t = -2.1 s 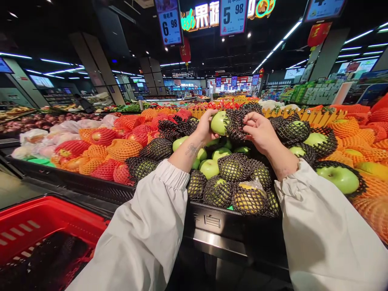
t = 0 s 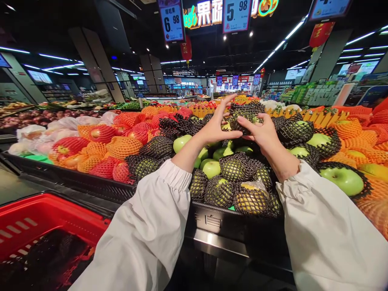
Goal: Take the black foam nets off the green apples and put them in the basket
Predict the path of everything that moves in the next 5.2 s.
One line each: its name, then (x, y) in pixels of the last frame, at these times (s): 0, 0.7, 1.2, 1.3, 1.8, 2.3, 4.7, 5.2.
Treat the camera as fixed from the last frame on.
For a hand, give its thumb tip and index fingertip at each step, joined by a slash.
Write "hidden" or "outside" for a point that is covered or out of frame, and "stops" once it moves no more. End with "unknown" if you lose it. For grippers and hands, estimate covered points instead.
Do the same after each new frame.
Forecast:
green apple: (242, 123) (226, 125) (225, 125) (225, 125) hidden hidden hidden hidden
black foam net: (242, 121) (229, 128) (227, 128) (227, 128) hidden hidden hidden hidden
black foam net: hidden hidden hidden (198, 100) (234, 125) (247, 122) hidden (242, 120)
left hand: (244, 132)/(238, 100) (229, 132)/(224, 126) (195, 124)/(195, 121) (203, 104)/(203, 101) (236, 110)/(232, 110) (232, 131)/(228, 126) unknown
right hand: (235, 121)/(252, 116) (237, 118)/(248, 112) (229, 131)/(234, 127) (229, 130)/(233, 131) (232, 128)/(238, 127) (256, 109)/(261, 119) unknown

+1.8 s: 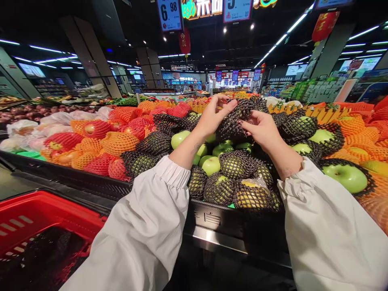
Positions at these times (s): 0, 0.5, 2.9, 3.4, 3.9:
black foam net: (235, 120) (249, 117) hidden (244, 114) (223, 121)
green apple: hidden hidden hidden (241, 120) (225, 109)
left hand: (238, 104)/(233, 104) (233, 127)/(229, 121) unknown
right hand: (233, 123)/(240, 122) (259, 103)/(263, 114) unknown

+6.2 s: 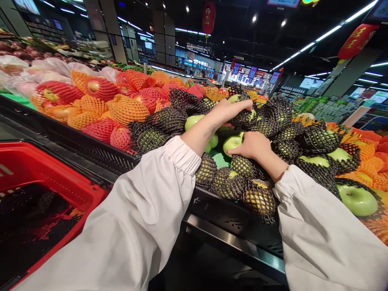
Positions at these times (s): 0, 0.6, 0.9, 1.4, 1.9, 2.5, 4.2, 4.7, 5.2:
black foam net: (242, 116) (239, 115) (242, 117) (274, 131) (265, 142) (257, 152) stops
green apple: (238, 105) (233, 104) (239, 105) (265, 132) (261, 143) (256, 153) stops
green apple: (233, 145) (260, 122) (275, 115) (306, 109) (303, 106) (276, 118) (278, 111) (280, 109) (280, 109)
left hand: (253, 105)/(246, 107) (250, 101)/(243, 107) (252, 109)/(247, 106) (260, 151)/(278, 123) unknown
right hand: (226, 151)/(242, 143) (265, 113)/(257, 119) (295, 102)/(266, 110) (329, 103)/(303, 103) (320, 100)/(304, 107) (287, 105)/(273, 115) (263, 115)/(282, 113) (261, 115)/(286, 106) (262, 116)/(286, 105)

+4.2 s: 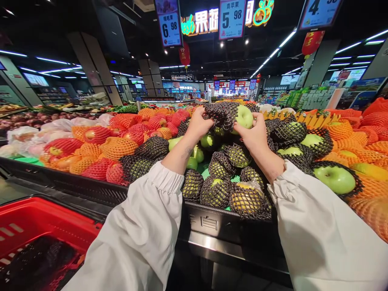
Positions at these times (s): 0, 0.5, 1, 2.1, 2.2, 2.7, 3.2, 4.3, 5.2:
green apple: (242, 117) (243, 115) (243, 115) (223, 117) (222, 117) (228, 119) (230, 120) (230, 122) (226, 118)
black foam net: (219, 116) (224, 119) (222, 118) (218, 117) (220, 117) (240, 119) (234, 113) (233, 113) (237, 119)
left hand: (214, 120)/(216, 115) (224, 129)/(221, 111) (230, 125)/(230, 116) (228, 120)/(223, 111) (229, 125)/(222, 108) (235, 139)/(226, 103) (235, 139)/(229, 103) (213, 119)/(212, 115) (231, 135)/(227, 106)
right hand: (231, 123)/(248, 117) (229, 124)/(248, 111) (229, 124)/(247, 111) (232, 116)/(232, 114) (222, 124)/(231, 120) (245, 112)/(247, 118) unknown

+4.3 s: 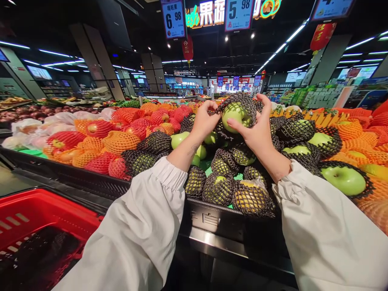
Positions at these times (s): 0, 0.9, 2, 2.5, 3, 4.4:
green apple: (235, 118) (232, 114) (196, 101) (216, 95) (225, 106) hidden
black foam net: (239, 109) (243, 115) (207, 109) (218, 105) hidden hidden
left hand: (218, 115)/(216, 111) (236, 132)/(233, 101) (211, 106)/(187, 100) (225, 107)/(210, 90) (236, 107)/(219, 106) (194, 114)/(199, 100)
right hand: (227, 124)/(254, 91) (259, 99)/(241, 105) (244, 110)/(259, 95) (285, 99)/(271, 102) (285, 98)/(270, 101) (227, 130)/(244, 102)

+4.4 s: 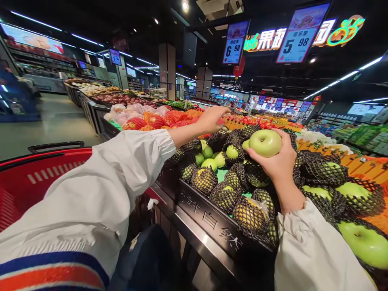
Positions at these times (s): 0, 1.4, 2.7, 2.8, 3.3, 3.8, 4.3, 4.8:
green apple: (265, 144) hidden (274, 144) (275, 144) (260, 145) (262, 140) (251, 134) (265, 140)
black foam net: hidden (251, 130) (277, 136) (290, 133) (275, 131) (272, 132) (260, 131) (269, 139)
left hand: (225, 129)/(232, 119) (251, 135)/(246, 134) (263, 159)/(262, 156) (259, 162)/(257, 157) (260, 160)/(270, 131) (261, 156)/(264, 126) (258, 145)/(254, 119) (258, 154)/(266, 127)

